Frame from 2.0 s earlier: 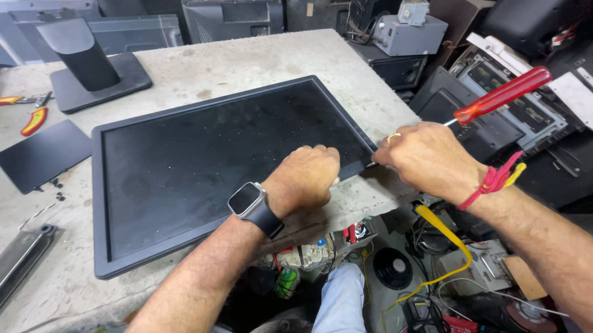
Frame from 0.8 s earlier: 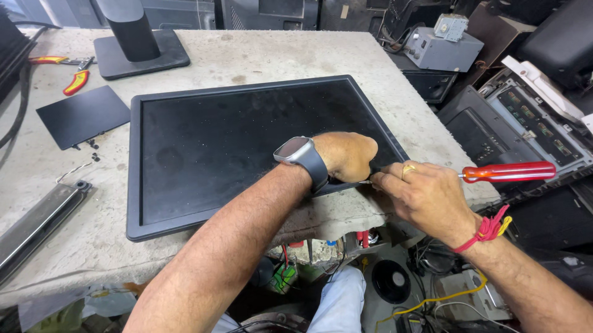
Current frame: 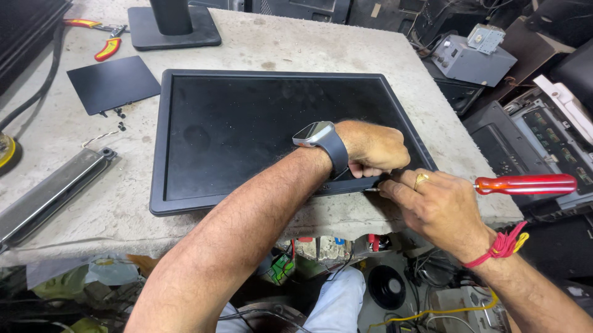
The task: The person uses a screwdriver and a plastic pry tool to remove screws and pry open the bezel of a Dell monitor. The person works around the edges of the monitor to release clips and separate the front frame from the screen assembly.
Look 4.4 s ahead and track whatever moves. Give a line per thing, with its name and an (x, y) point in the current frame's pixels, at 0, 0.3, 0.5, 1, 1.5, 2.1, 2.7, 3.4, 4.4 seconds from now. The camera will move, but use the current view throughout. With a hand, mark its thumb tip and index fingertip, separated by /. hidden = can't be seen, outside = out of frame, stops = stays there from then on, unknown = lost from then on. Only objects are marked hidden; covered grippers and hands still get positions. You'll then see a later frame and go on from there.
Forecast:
black Dell monitor: (283, 131) (280, 133) (282, 131) (282, 131) (288, 127) (293, 142) (288, 133) (286, 130) (276, 137)
red-handled screwdriver: (485, 186) (482, 186) (481, 190) (477, 178) (480, 169) (467, 163) (473, 164) (481, 194) (452, 241)
left hand: (399, 160)/(380, 174) (436, 147)/(383, 173) (440, 149)/(384, 172) (444, 150)/(391, 182) (304, 196)/(301, 189) (333, 193)/(314, 184) (326, 193)/(311, 192) (323, 193)/(306, 192) (345, 185)/(350, 178)
right hand: (407, 203)/(384, 187) (404, 201)/(383, 186) (400, 199)/(380, 185) (399, 198)/(379, 185) (402, 201)/(378, 183) (385, 187)/(378, 183) (379, 194)/(371, 191) (373, 200)/(368, 194) (365, 217)/(358, 192)

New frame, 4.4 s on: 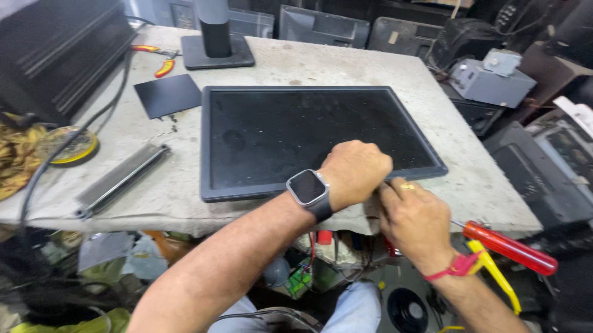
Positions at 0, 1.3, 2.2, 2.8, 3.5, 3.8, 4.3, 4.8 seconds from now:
black Dell monitor: (310, 137) (324, 134) (325, 128) (319, 130) (316, 123) (314, 131) (311, 129) (307, 125)
red-handled screwdriver: (473, 230) hidden (485, 191) (485, 141) (474, 153) (451, 209) (447, 178) (440, 145)
left hand: (371, 180)/(376, 174) (402, 170)/(387, 158) (320, 192)/(307, 177) (317, 181)/(303, 182) (323, 175)/(302, 176) (324, 185)/(302, 181) (282, 202)/(253, 161) (276, 200)/(223, 135)
right hand: (390, 209)/(383, 185) (470, 284)/(458, 276) (400, 182)/(399, 176) (406, 172)/(391, 170) (395, 170)/(382, 162) (388, 185)/(380, 169) (365, 185)/(358, 176) (374, 188)/(345, 171)

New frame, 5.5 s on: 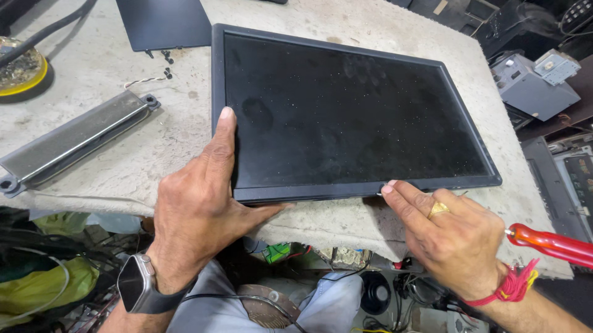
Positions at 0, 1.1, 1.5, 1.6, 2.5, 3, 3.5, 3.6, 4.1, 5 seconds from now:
black Dell monitor: (352, 117) (346, 121) (344, 130) (345, 129) (346, 110) (346, 108) (340, 112) (341, 108) (332, 108) (336, 104)
red-handled screwdriver: (519, 234) (508, 226) (461, 280) (463, 286) (461, 198) (465, 240) (432, 257) (442, 249) (437, 220) (394, 261)
left hand: (288, 209)/(225, 111) (287, 216)/(209, 114) (287, 216)/(207, 112) (285, 217)/(202, 111) (236, 103)/(200, 60) (230, 106)/(198, 62) (238, 118)/(192, 81) (239, 116)/(195, 82) (239, 111)/(193, 83) (231, 121)/(190, 79)
right hand: (415, 218)/(389, 188) (392, 213)/(372, 191) (385, 218)/(377, 197) (389, 223)/(382, 198) (354, 210)/(327, 184) (340, 212)/(323, 184) (337, 206)/(324, 192) (335, 206)/(321, 194) (327, 204)/(303, 186) (289, 208)/(274, 182)

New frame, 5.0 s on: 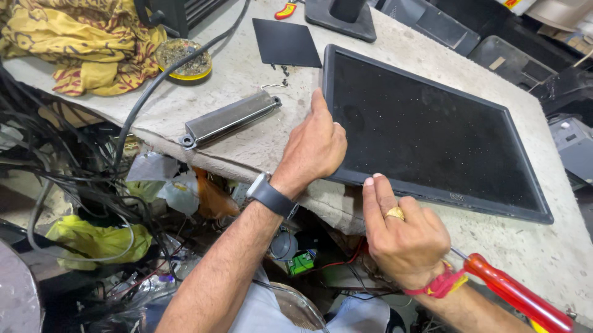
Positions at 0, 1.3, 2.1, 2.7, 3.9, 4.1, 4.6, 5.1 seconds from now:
black Dell monitor: (428, 134) (445, 149) (434, 146) (435, 150) (484, 167) (487, 167) (518, 185) (521, 194)
red-handled screwdriver: (476, 265) (524, 235) (532, 234) (523, 283) hidden hidden hidden outside
left hand: (336, 131)/(309, 94) (375, 104)/(341, 80) (367, 146)/(343, 111) (366, 146)/(346, 112) (380, 201)/(398, 174) (366, 225)/(381, 201) (438, 277)/(421, 239) (512, 327)/(505, 291)
right hand: (380, 207)/(374, 183) (412, 230)/(407, 218) (420, 248)/(398, 218) (400, 237)/(393, 217) (433, 255)/(448, 244) (429, 266)/(441, 244) outside/(422, 327) outside

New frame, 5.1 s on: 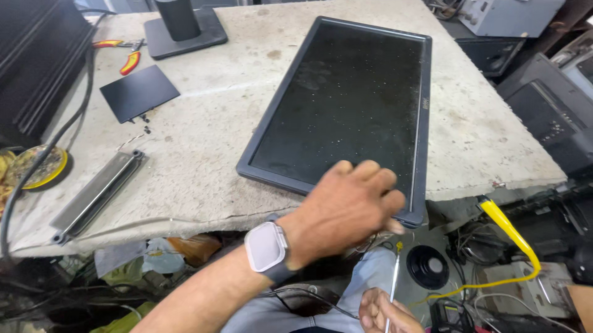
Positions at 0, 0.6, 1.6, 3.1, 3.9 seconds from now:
black Dell monitor: (350, 111) (342, 113) (325, 99) (321, 102) (317, 97)
red-handled screwdriver: (393, 291) hidden (521, 205) (458, 155) (412, 235)
left hand: (400, 233)/(385, 203) (250, 109)/(241, 104) (276, 104)/(253, 119) (260, 111)/(249, 108) (261, 106)/(245, 104)
right hand: (387, 290)/(364, 296) (467, 232)/(476, 204) (430, 192)/(404, 165) (378, 187)/(342, 173) (348, 205)/(328, 184)

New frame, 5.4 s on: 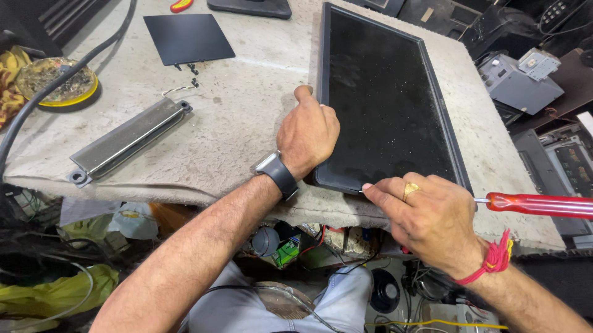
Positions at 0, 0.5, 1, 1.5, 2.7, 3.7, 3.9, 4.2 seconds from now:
black Dell monitor: (385, 102) (390, 108) (397, 116) (414, 120) (422, 127) (401, 112) (395, 108) (391, 102)
red-handled screwdriver: (496, 202) (465, 201) (438, 276) (469, 310) (426, 317) outside outside outside
left hand: (323, 109)/(301, 93) (325, 108)/(303, 88) (339, 100)/(306, 94) (362, 144)/(345, 113) (445, 235)/(432, 196) (454, 218)/(456, 203) (457, 209)/(450, 210) (455, 211)/(449, 211)
right hand: (393, 216)/(370, 190) (359, 204)/(336, 181) (350, 222)/(346, 188) (416, 243)/(423, 227) (439, 322)/(415, 317) (527, 266)/(524, 247) (530, 268)/(523, 245) (525, 262)/(519, 244)

